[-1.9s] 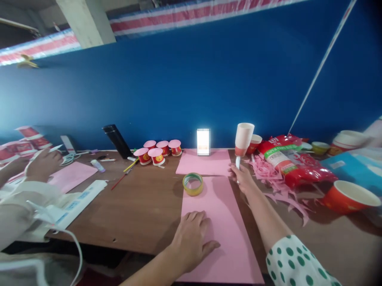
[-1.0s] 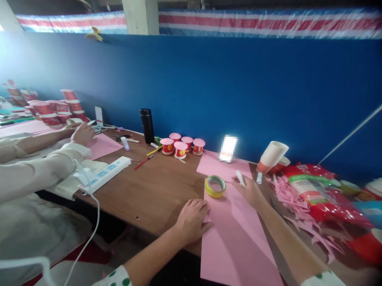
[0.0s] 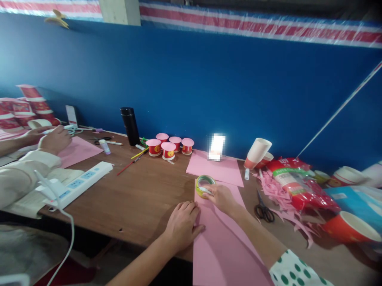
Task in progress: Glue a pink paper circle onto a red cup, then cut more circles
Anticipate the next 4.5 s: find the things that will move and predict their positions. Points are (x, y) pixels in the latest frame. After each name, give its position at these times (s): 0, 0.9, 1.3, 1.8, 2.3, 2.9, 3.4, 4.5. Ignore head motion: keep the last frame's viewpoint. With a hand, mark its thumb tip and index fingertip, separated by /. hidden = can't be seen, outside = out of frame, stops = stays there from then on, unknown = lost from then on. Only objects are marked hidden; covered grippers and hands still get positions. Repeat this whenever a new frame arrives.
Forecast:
white pen: (205, 191) (223, 198) (220, 217) (239, 200) (238, 213) (238, 216) stops
pink paper sheet: (223, 234) (223, 234) (223, 234) (223, 234) (224, 231) (220, 231) (222, 225) (222, 225)
left hand: (204, 228)/(202, 209) (210, 214)/(211, 203) (221, 215)/(225, 216) (206, 200)/(200, 188) (216, 246)/(215, 222) (209, 246)/(213, 224) (208, 246)/(213, 224) (214, 195)/(214, 190)
right hand: (205, 193)/(201, 188) (222, 203)/(216, 209) (219, 223)/(213, 228) (239, 207)/(236, 209) (244, 221)/(242, 221) (244, 224)/(241, 225) stops

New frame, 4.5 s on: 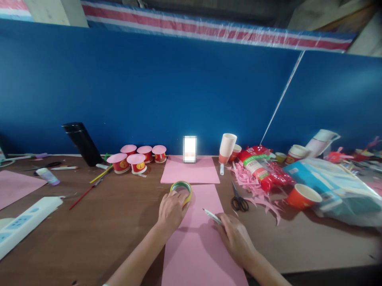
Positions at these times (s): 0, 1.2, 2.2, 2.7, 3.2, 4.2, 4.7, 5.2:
white pen: (213, 217) (219, 214) (219, 214) (209, 199) (195, 196) (204, 188) (219, 193) (219, 200)
left hand: (189, 201)/(189, 196) (196, 212)/(197, 209) (196, 224)/(194, 224) (196, 229)/(192, 226) (195, 226)/(193, 223) (191, 215)/(193, 217) (187, 217)/(189, 218) (187, 204)/(191, 202)
right hand: (220, 223)/(217, 224) (221, 220)/(218, 220) (218, 220)/(217, 217) (203, 202)/(203, 202) (190, 198)/(189, 196) (209, 190)/(210, 189) (222, 195)/(219, 193) (222, 203)/(221, 201)

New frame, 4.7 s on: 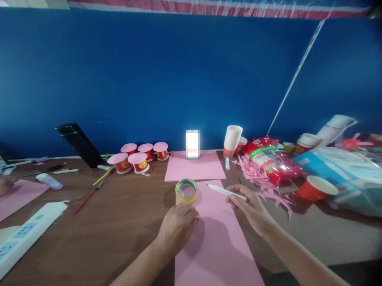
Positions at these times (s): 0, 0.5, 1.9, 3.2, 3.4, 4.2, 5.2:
white pen: (227, 192) (228, 198) (173, 178) (163, 187) (163, 189) (161, 190) (166, 183)
left hand: (195, 218)/(197, 218) (194, 204)/(198, 201) (203, 213)/(199, 198) (200, 211)/(198, 197) (201, 212)/(197, 197) (201, 213)/(197, 197) (198, 209)/(197, 196)
right hand: (231, 194)/(228, 192) (231, 201)/(229, 199) (172, 175)/(176, 178) (160, 191)/(162, 184) (160, 194)/(164, 188) (160, 195)/(161, 189) (161, 184)/(168, 182)

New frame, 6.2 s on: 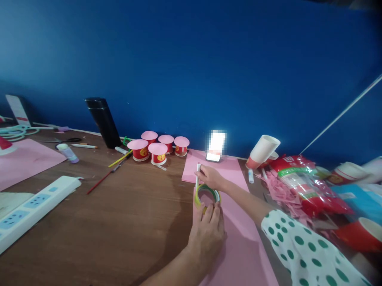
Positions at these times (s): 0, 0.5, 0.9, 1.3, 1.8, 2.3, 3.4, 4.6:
white pen: (198, 176) (204, 176) (212, 175) (223, 179) (233, 194) (239, 207) (252, 218) (249, 235)
yellow tape roll: (207, 199) (208, 198) (207, 197) (209, 197) (209, 197) (212, 198) (220, 205) (211, 201)
left hand: (222, 225)/(221, 209) (226, 228)/(223, 208) (222, 223)/(224, 210) (224, 225)/(224, 209) (225, 227)/(225, 209) (226, 226)/(228, 208) (223, 216)/(222, 192) (214, 216)/(220, 189)
right hand: (196, 172)/(200, 176) (204, 170)/(207, 176) (212, 171)/(214, 179) (223, 177)/(222, 184) (235, 195)/(231, 195) (241, 209)/(239, 211) (257, 219)/(252, 217) (252, 240)/(246, 233)

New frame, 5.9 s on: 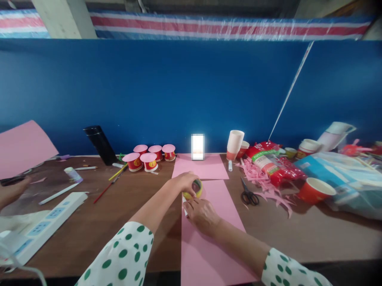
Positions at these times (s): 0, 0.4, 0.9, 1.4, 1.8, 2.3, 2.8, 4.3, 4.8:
white pen: (186, 211) (189, 213) (202, 206) (210, 196) (213, 193) (215, 190) (217, 188) (246, 172) (247, 177)
yellow tape roll: (193, 188) (193, 189) (193, 189) (193, 189) (193, 189) (193, 189) (193, 189) (214, 180) (218, 188)
left hand: (195, 199)/(199, 181) (196, 200)/(200, 181) (196, 199)/(200, 180) (196, 199)/(200, 181) (196, 198)/(201, 181) (196, 198)/(200, 180) (196, 198)/(201, 181) (220, 185)/(216, 165) (217, 185)/(211, 171)
right hand: (187, 210)/(186, 208) (191, 212)/(188, 210) (206, 210)/(198, 204) (211, 196)/(208, 197) (213, 192)/(212, 194) (216, 188)/(214, 190) (218, 186)/(217, 188) (254, 175)/(252, 178) (247, 176)/(244, 173)

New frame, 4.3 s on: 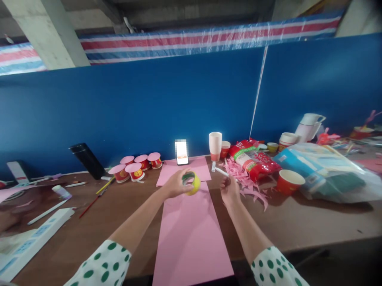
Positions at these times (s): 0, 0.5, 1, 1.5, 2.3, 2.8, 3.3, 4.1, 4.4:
white pen: (221, 172) (221, 176) (203, 177) (201, 177) (202, 177) (201, 177) (208, 174) (210, 172) (212, 172)
yellow tape roll: (190, 183) (195, 190) stops
pink paper sheet: (190, 230) (190, 230) (190, 230) (190, 230) (190, 230) (190, 230) (190, 230) (189, 230) (181, 227)
left hand: (192, 187)/(191, 168) (191, 188)/(187, 175) (202, 224)/(201, 216) (202, 232)/(201, 219) (201, 233)/(202, 219) (201, 231)/(201, 220) (199, 228)/(199, 221) (200, 234)/(203, 216) (191, 231)/(197, 219)
right hand: (228, 173)/(227, 177) (220, 175)/(219, 173) (192, 195)/(196, 179) (191, 195)/(195, 178) (191, 195)/(195, 177) (189, 195)/(195, 178) (201, 181)/(204, 172) (204, 178)/(204, 173) (207, 177)/(207, 172)

